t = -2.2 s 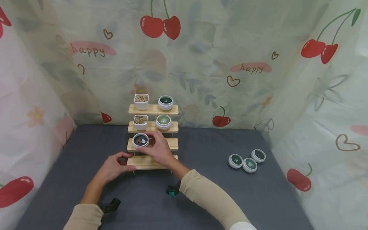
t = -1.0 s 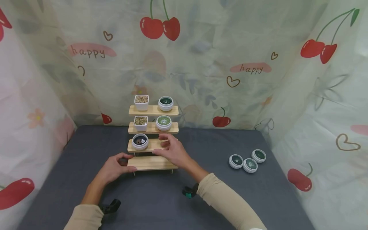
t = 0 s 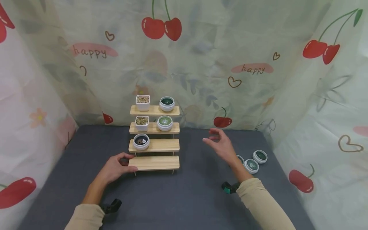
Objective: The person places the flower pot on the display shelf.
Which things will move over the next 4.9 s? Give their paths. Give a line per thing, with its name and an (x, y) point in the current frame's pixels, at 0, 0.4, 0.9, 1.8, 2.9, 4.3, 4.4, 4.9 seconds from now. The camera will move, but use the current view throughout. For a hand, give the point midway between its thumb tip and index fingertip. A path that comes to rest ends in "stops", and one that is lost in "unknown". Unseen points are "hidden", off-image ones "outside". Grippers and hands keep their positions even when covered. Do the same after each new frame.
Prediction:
round white pot with dark teal interior: (239, 162) (239, 162) (239, 162) (237, 162) (235, 151) (180, 137) (176, 137) (166, 140)
right hand: (207, 133) (223, 135) (234, 145) (235, 156) (232, 148) (181, 136) (178, 136) (167, 138)

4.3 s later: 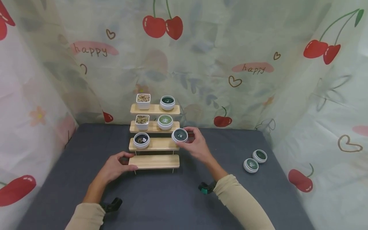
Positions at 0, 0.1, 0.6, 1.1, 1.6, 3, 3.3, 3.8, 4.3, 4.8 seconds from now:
round white pot with dark teal interior: (180, 136) (176, 136) (166, 139) (164, 140) stops
right hand: (181, 135) (178, 135) (167, 137) (165, 139) (168, 139) (229, 141) (242, 147) (250, 156) (247, 160) (245, 161)

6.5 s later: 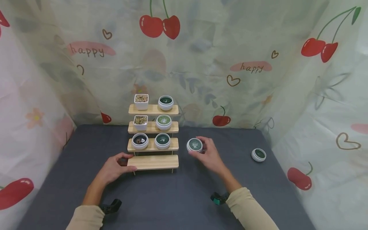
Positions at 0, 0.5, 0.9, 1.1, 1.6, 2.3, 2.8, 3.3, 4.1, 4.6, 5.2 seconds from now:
round white pot with pale teal interior: (195, 146) (170, 150) (152, 158) (147, 162) (140, 160) stops
right hand: (193, 143) (170, 149) (153, 157) (148, 159) (142, 158) (142, 158) (162, 158) (196, 145) (233, 140) (257, 146) (260, 151)

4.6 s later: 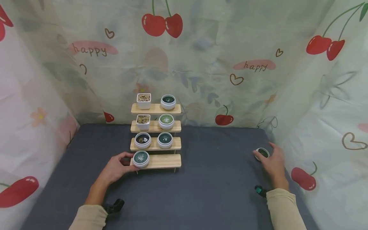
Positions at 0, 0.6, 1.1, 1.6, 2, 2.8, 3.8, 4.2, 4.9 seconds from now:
round white pot with dark green interior: (262, 153) (262, 154) (262, 154) (261, 154) (254, 151) (228, 144) (183, 154) (174, 157) (165, 158)
right hand: (260, 146) (263, 150) (259, 152) (257, 152) (250, 149) (226, 142) (182, 153) (173, 156) (166, 158)

